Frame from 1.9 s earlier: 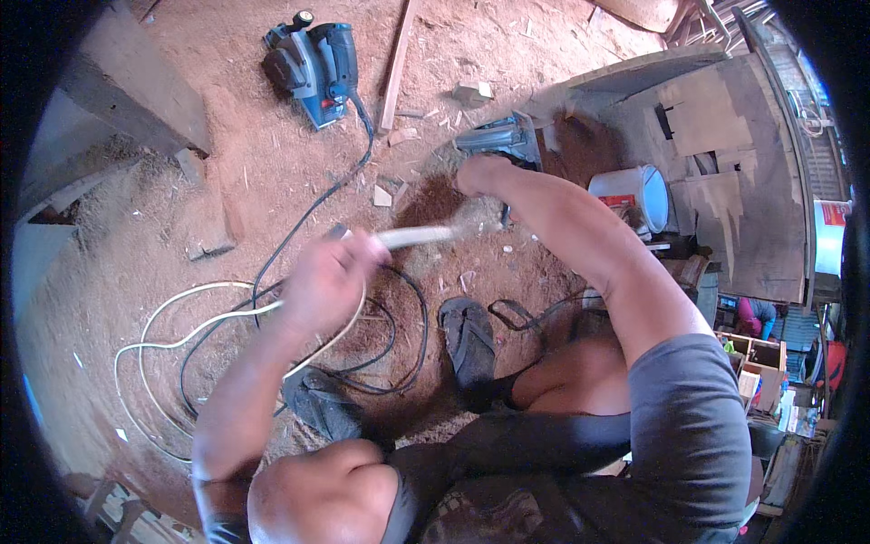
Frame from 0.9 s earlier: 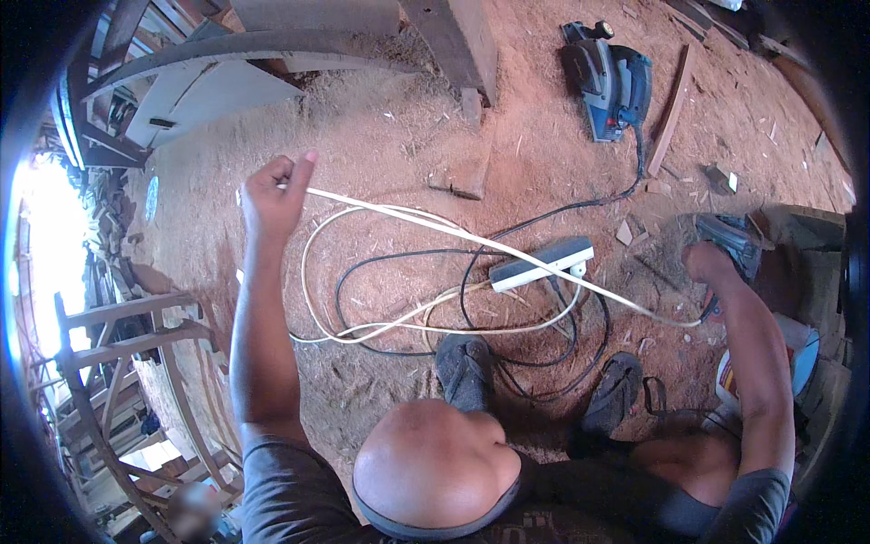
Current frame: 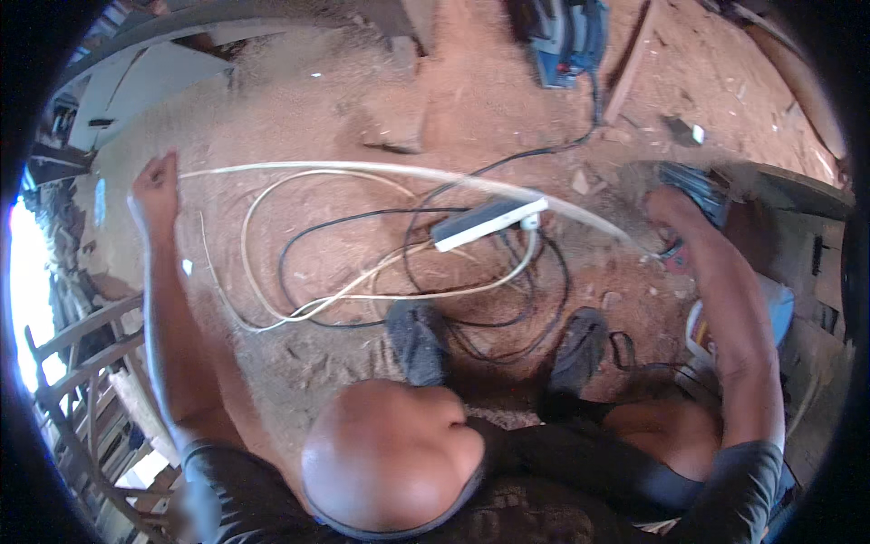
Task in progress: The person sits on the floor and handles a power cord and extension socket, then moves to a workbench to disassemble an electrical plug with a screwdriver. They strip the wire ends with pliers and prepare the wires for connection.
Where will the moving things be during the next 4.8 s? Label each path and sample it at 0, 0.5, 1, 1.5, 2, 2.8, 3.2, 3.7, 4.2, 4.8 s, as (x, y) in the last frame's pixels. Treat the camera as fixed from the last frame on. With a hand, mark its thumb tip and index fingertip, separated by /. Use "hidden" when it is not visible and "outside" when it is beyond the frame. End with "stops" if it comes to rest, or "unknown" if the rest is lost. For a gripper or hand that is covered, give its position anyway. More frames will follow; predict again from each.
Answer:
white power cord with plug: (326, 166) (235, 290) (191, 189) (252, 104) (341, 170) (441, 99) (441, 99) (441, 99) (456, 121) (488, 121)
red circular saw: (689, 201) (697, 204) (694, 197) (698, 202) (696, 201) (688, 185) (686, 186) (686, 187) (684, 187) (734, 195)
white power strip: (489, 222) (489, 222) (489, 222) (489, 222) (489, 222) (483, 196) (509, 195) (522, 207) (524, 219) (528, 239)
left hand: (174, 154)/(170, 159) (67, 260)/(76, 273) (78, 228)/(83, 238) (133, 173)/(135, 181) (305, 130)/(291, 110) (465, 193)/(472, 172) (503, 197)/(502, 173) (515, 244)/(527, 233) (526, 206)/(522, 195) (543, 243)/(558, 205)
right hand: (656, 212)/(654, 206) (653, 203)/(662, 207) (658, 209)/(658, 203) (659, 206)/(661, 206) (656, 212)/(656, 209) (657, 224)/(657, 217) (657, 226)/(656, 226) (655, 226)/(654, 224) (649, 224)/(648, 220) (697, 200)/(701, 198)

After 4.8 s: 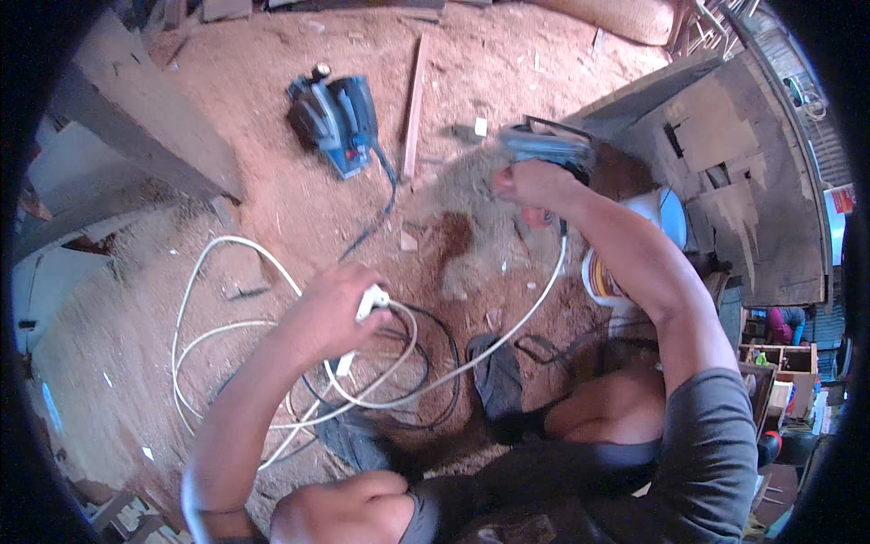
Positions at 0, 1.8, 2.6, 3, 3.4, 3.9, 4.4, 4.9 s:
white power cord with plug: (272, 261) (510, 314) (412, 313) (452, 328) (489, 318) (394, 277) (439, 299) (432, 298)
red circular saw: (544, 160) (463, 83) (459, 95) (464, 94) (473, 99) (483, 108) (464, 115) (467, 117)
left hand: (381, 318)/(379, 282) (471, 190)/(473, 218) (386, 218)/(373, 224) (427, 252)/(403, 254) (449, 231)/(431, 239) (394, 152)/(406, 169) (419, 273)/(404, 282) (423, 255)/(407, 275)
right hand: (512, 191)/(517, 186) (452, 57)/(466, 75) (453, 70)/(468, 88) (458, 68)/(475, 90) (467, 69)/(479, 79) (465, 61)/(482, 107) (505, 51)/(478, 95) (524, 40)/(493, 84)

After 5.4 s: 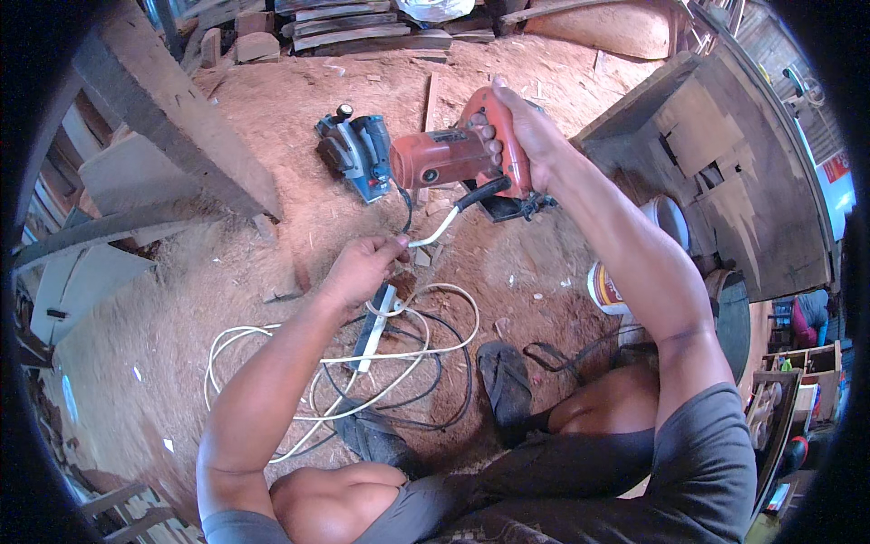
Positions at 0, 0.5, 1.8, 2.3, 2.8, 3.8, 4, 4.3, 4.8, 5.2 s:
white power cord with plug: (428, 288) (392, 300) (230, 344) (239, 346) (240, 344) (224, 147) (232, 221) (228, 279) (250, 349) (285, 297)
red circular saw: (473, 155) (489, 160) hidden hidden (527, 103) (532, 152) (524, 173) (533, 180) (520, 181) (520, 180)
left hand: (406, 240)/(405, 266) (397, 226)/(399, 249) (477, 288)/(476, 291) (497, 308)/(489, 315) (476, 298)/(477, 307) (106, 165)/(117, 158) (82, 252)/(76, 244) (57, 302)/(58, 295) (132, 347)/(133, 348) (162, 399)/(154, 393)

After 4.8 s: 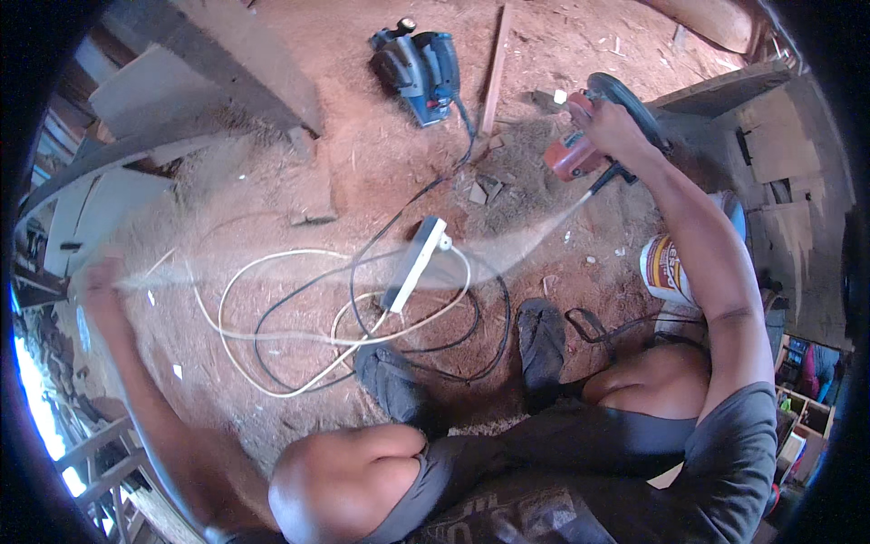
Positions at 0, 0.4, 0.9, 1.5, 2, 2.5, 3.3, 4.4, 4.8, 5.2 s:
white power cord with plug: (272, 272) (317, 215) (470, 307) (341, 355) (312, 346) (287, 353) (294, 353) (300, 360) stops
red circular saw: (601, 132) (602, 131) (588, 143) (586, 143) (579, 136) (574, 138) (573, 137) (569, 139) stops
white power strip: (413, 264) (413, 264) (413, 264) (362, 237) (332, 171) (296, 265) (295, 266) stops
left hand: (140, 274)/(142, 274) (171, 325)/(164, 319) (450, 288)/(459, 273) (333, 218)/(333, 218) (305, 176)/(300, 173) (259, 244)/(256, 242) (251, 244)/(246, 243) (250, 245)/(247, 251) (263, 258)/(257, 258) (257, 257)/(255, 257)
right hand: (569, 108)/(593, 110) (560, 121)/(580, 126) (545, 158)/(571, 151) (550, 167)/(564, 167) (546, 169)/(545, 164) (534, 172)/(543, 167) (533, 170)/(545, 166) stops

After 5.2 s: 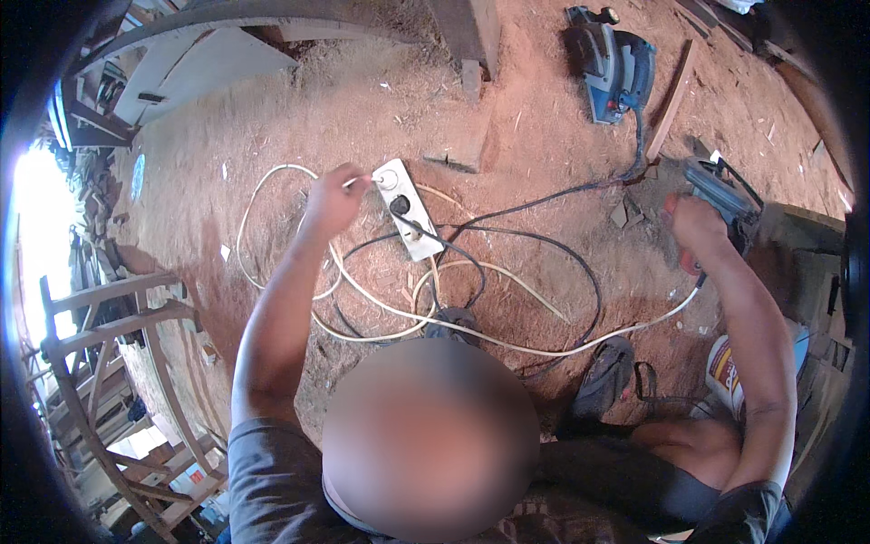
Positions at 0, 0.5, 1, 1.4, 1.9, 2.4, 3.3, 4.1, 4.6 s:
white power cord with plug: (370, 301) (380, 311) (320, 174) (377, 303) outside hidden hidden hidden hidden
red circular saw: (715, 211) (698, 223) (697, 226) (691, 224) (691, 224) (691, 224) (691, 224) hidden hidden
left hand: (372, 178)/(368, 176) (396, 188)/(387, 185) (399, 188)/(375, 184) (396, 186)/(371, 190) outside unknown
right hand: (669, 214)/(679, 213) (665, 257)/(669, 251) (656, 264)/(658, 255) (643, 295)/(646, 275) outside unknown

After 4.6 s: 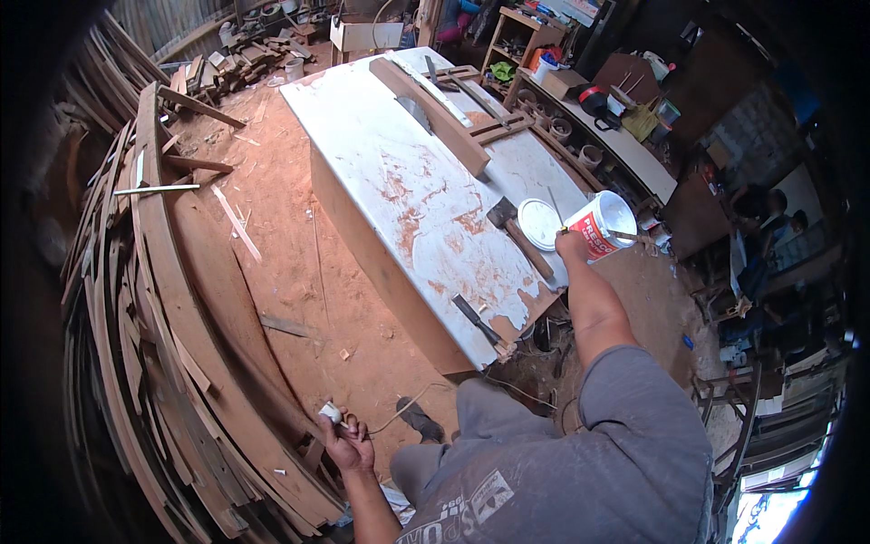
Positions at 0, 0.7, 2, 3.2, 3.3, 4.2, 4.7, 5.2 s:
white power cord with plug: (381, 427) (419, 411) (430, 216) (426, 191) (426, 192) (415, 253) stops
yellow-handled screwdriver: (561, 224) (545, 205) (555, 251) (457, 221) (457, 223) (443, 252) (441, 240) (440, 228)
white bucket lid: (540, 224) (523, 198) (617, 216) stops
left hand: (320, 416)/(327, 400) (377, 376)/(384, 368) (423, 196)/(445, 205) (414, 159)/(435, 167) (415, 160)/(434, 169) (424, 213)/(426, 224) stops
right hand: (558, 232)/(566, 239) (538, 207)/(545, 206) (558, 240)/(555, 239) (464, 254)/(464, 243) (466, 255)/(463, 245) (446, 268)/(440, 269) (445, 261)/(444, 254) (441, 245)/(452, 251)

